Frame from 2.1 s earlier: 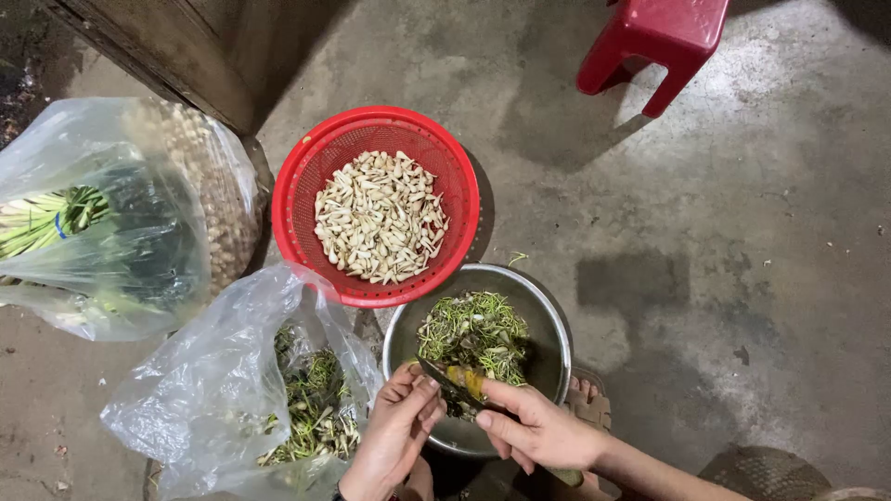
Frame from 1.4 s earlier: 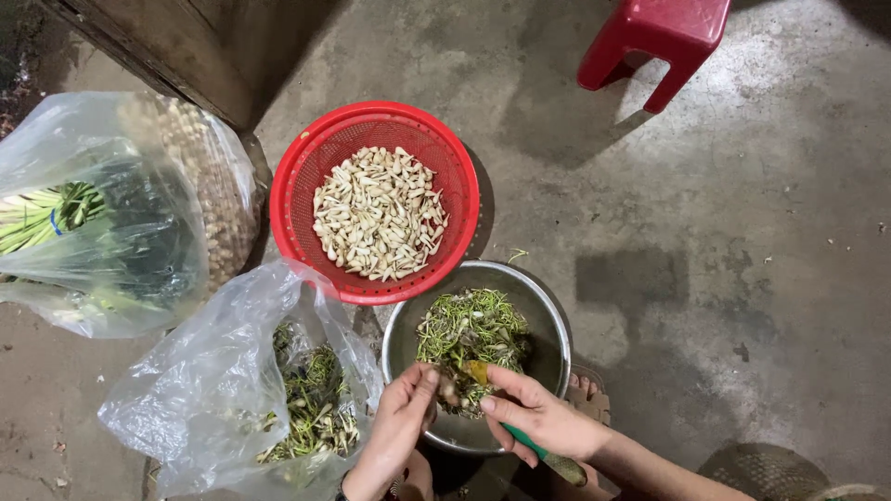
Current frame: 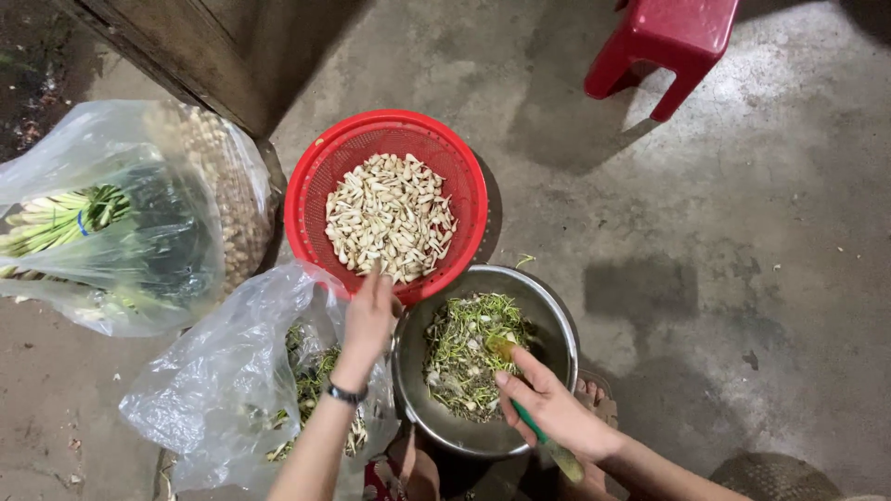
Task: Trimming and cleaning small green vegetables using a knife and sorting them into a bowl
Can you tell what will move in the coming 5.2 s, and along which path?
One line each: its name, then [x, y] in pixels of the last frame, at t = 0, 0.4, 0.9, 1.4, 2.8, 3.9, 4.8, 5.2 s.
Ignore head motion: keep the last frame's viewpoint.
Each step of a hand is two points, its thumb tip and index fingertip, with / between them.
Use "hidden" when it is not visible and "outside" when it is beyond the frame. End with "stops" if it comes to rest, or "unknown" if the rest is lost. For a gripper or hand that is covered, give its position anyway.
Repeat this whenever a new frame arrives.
green-handled knife: [529, 419] [522, 427] [502, 428] [494, 418] [519, 420] [519, 425] [515, 435] [514, 436]
small shallot with stem: hidden [436, 352] [441, 374] [449, 386] [448, 387] [458, 387] [445, 378] [448, 375]
left hand: [388, 276]/[374, 258] [441, 367]/[438, 315] [445, 388]/[451, 355] [443, 406]/[448, 382] [440, 394]/[451, 376] [444, 406]/[454, 389] [441, 390]/[439, 370] [442, 387]/[443, 370]
right hand: [499, 375]/[485, 347] [495, 394]/[476, 357] [489, 417]/[469, 387] [486, 422]/[458, 383] [501, 402]/[476, 365] [495, 404]/[493, 416] [492, 412]/[465, 384] [494, 414]/[472, 400]

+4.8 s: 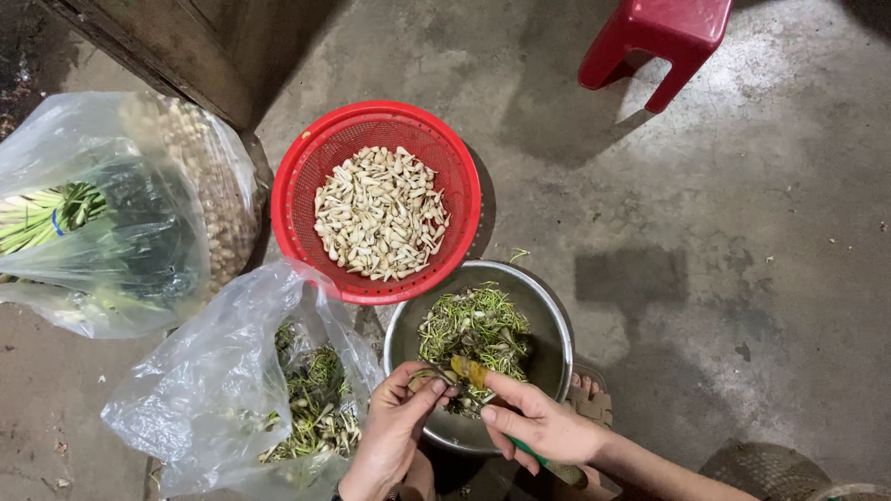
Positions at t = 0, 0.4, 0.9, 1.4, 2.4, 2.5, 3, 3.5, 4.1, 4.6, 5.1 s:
white shallot with green stem: hidden hidden hidden hidden hidden hidden [333, 375] [426, 397] [436, 397] [447, 403] [437, 394]
left hand: [436, 389]/[434, 369] [437, 387]/[437, 368] [448, 395]/[440, 380] [450, 400]/[448, 380] [303, 399]/[308, 395] [298, 387]/[302, 392] [343, 386]/[332, 377] [432, 419]/[424, 405] [440, 418]/[430, 402] [452, 422]/[443, 408] [435, 413]/[433, 390]
right hand: [488, 412]/[460, 383] [490, 414]/[467, 400] [486, 411]/[462, 383] [490, 405]/[468, 396] [482, 399]/[465, 371] [479, 400]/[463, 372] [480, 399]/[456, 364] [468, 421]/[458, 423] [476, 423]/[455, 419] [478, 416]/[450, 381] [485, 420]/[463, 411]

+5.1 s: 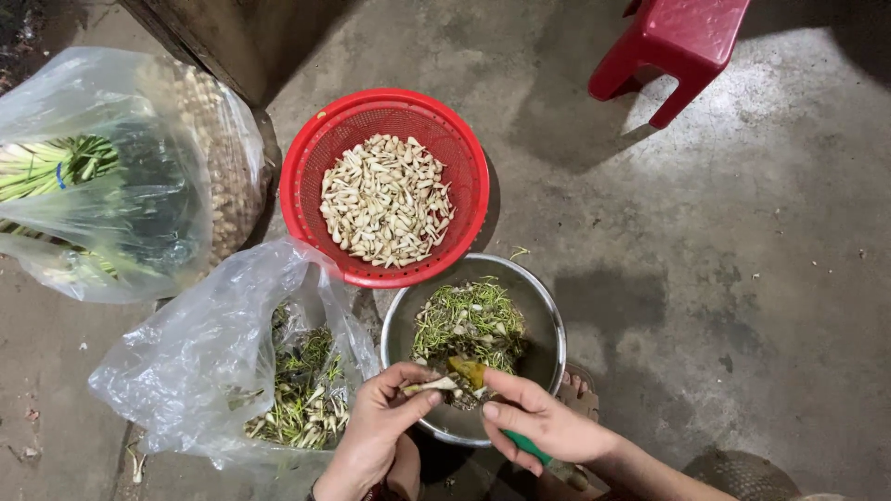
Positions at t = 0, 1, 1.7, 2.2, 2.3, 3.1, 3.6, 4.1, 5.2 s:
green-handled knife: [510, 434] [492, 420] [500, 432] [510, 420] stops
right hand: [488, 410]/[465, 400] [481, 419]/[455, 371] [483, 416]/[454, 382] [494, 398]/[478, 407] [489, 402]/[487, 419] [483, 400]/[467, 406] [485, 400]/[478, 409] [487, 397]/[464, 386] [491, 397]/[483, 407]

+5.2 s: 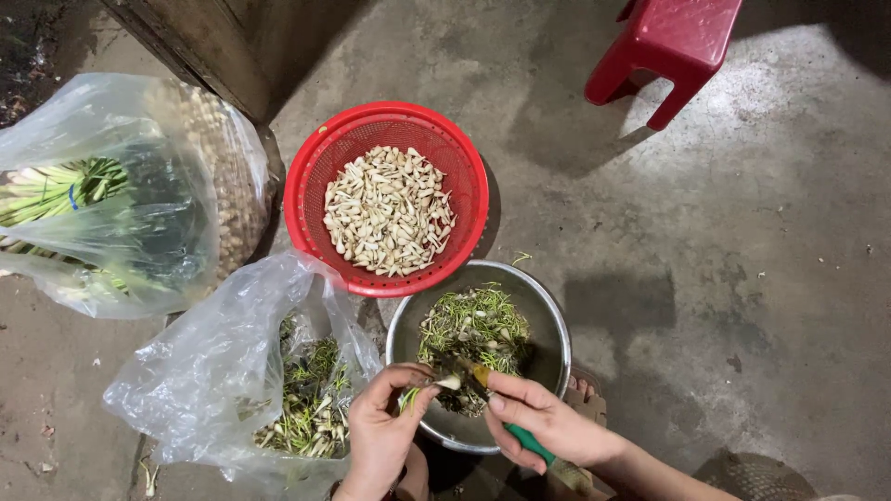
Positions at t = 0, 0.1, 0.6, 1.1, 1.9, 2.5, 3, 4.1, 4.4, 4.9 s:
green-handled knife: [515, 430] [507, 435] [490, 418] [490, 417] [500, 430] [505, 430] [505, 430] [489, 418] [522, 415] [496, 426]
white shallot with green stem: [441, 383] [441, 378] [442, 364] [444, 365] [448, 370] [448, 372] [442, 379] [437, 380] [438, 368] [438, 364]
left hand: [436, 396]/[427, 386] [435, 394]/[425, 387] [421, 379]/[418, 362] [424, 381]/[418, 370] [426, 385]/[420, 382] [434, 390]/[427, 381] [437, 394]/[430, 389] [434, 398]/[425, 393] [426, 390]/[417, 379] [427, 385]/[423, 366]
right hand: [494, 401]/[486, 411] [487, 413]/[465, 402] [481, 413]/[465, 372] [479, 413]/[466, 360] [481, 414]/[465, 357] [486, 401]/[462, 362] [483, 403]/[480, 414] [476, 416]/[457, 381] [498, 375]/[478, 336] [478, 409]/[458, 386]

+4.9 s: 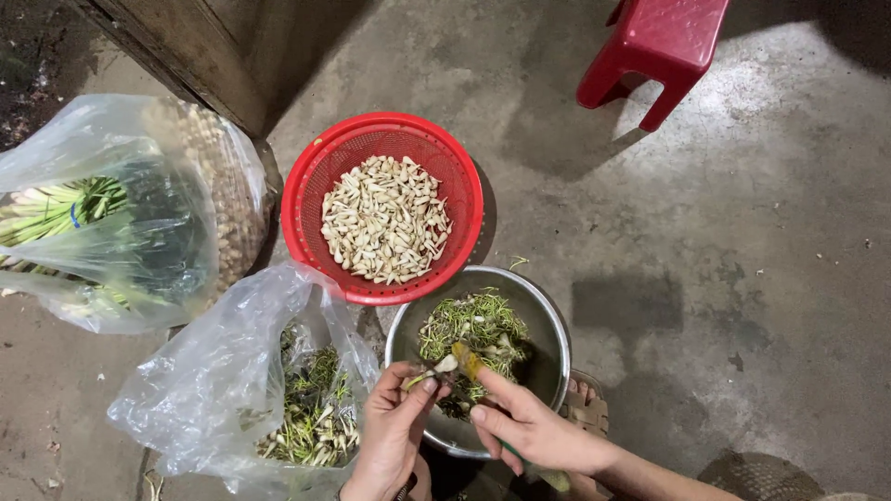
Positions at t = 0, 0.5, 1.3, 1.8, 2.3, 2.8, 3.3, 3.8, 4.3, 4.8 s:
green-handled knife: [497, 429] [497, 429] [491, 412] [490, 412] [499, 391] [508, 432] [503, 425] [517, 426] [514, 432] [465, 437]
white shallot with green stem: [439, 367] [440, 373] [431, 382] [430, 382] [436, 376] [423, 378] [440, 390] hidden hidden hidden
left hand: [428, 389]/[423, 370] [427, 389]/[423, 382] [436, 399]/[429, 391] [433, 402]/[425, 392] [431, 401]/[422, 391] [415, 381]/[410, 368] [439, 397]/[438, 390] [433, 364]/[438, 339] [328, 417]/[321, 413] [404, 420]/[408, 398]
right hand: [478, 412]/[459, 389] [481, 408]/[457, 382] [478, 407]/[454, 393] [478, 411]/[474, 417] [486, 391]/[468, 377] [483, 404]/[482, 415] [478, 415]/[456, 383] [486, 385]/[471, 356] [482, 405]/[465, 368] [457, 445]/[438, 400]

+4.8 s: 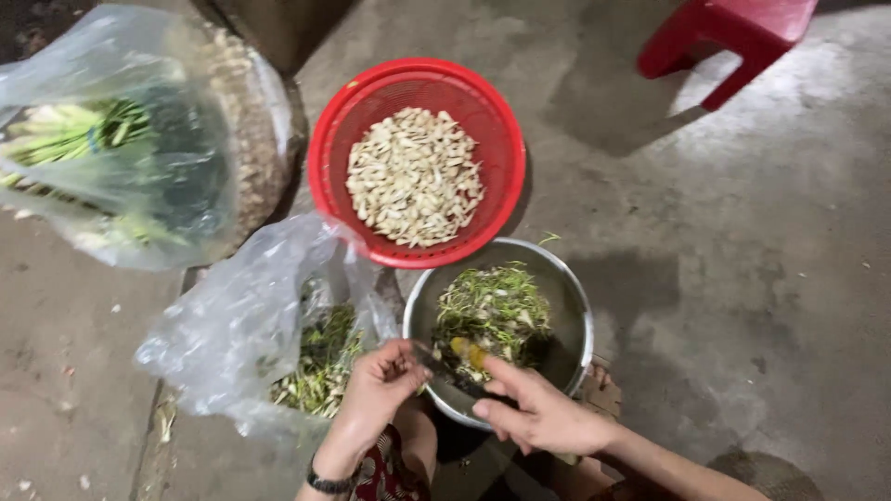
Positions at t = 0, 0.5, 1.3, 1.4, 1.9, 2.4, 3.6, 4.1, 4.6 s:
green-handled knife: [490, 401] [504, 402] [521, 389] [529, 409] [527, 414] [507, 395] [521, 398] [521, 397] [505, 421]
small slender shallot: [422, 370] [438, 384] [453, 364] [446, 361] [454, 361] [456, 370] hidden hidden hidden
left hand: [427, 377]/[432, 356] [444, 386]/[446, 383] [453, 383]/[455, 337] [451, 377]/[456, 352] [455, 374]/[454, 360] [456, 376]/[457, 380] [350, 364]/[344, 345] [354, 352]/[335, 351] [397, 351]/[401, 328]
right hand: [482, 408]/[464, 361] [496, 411]/[474, 384] [507, 385]/[485, 342] [509, 385]/[484, 343] [498, 387]/[489, 392] [497, 396]/[481, 355] [507, 384]/[488, 345] [507, 388]/[490, 359] [480, 423]/[463, 381]

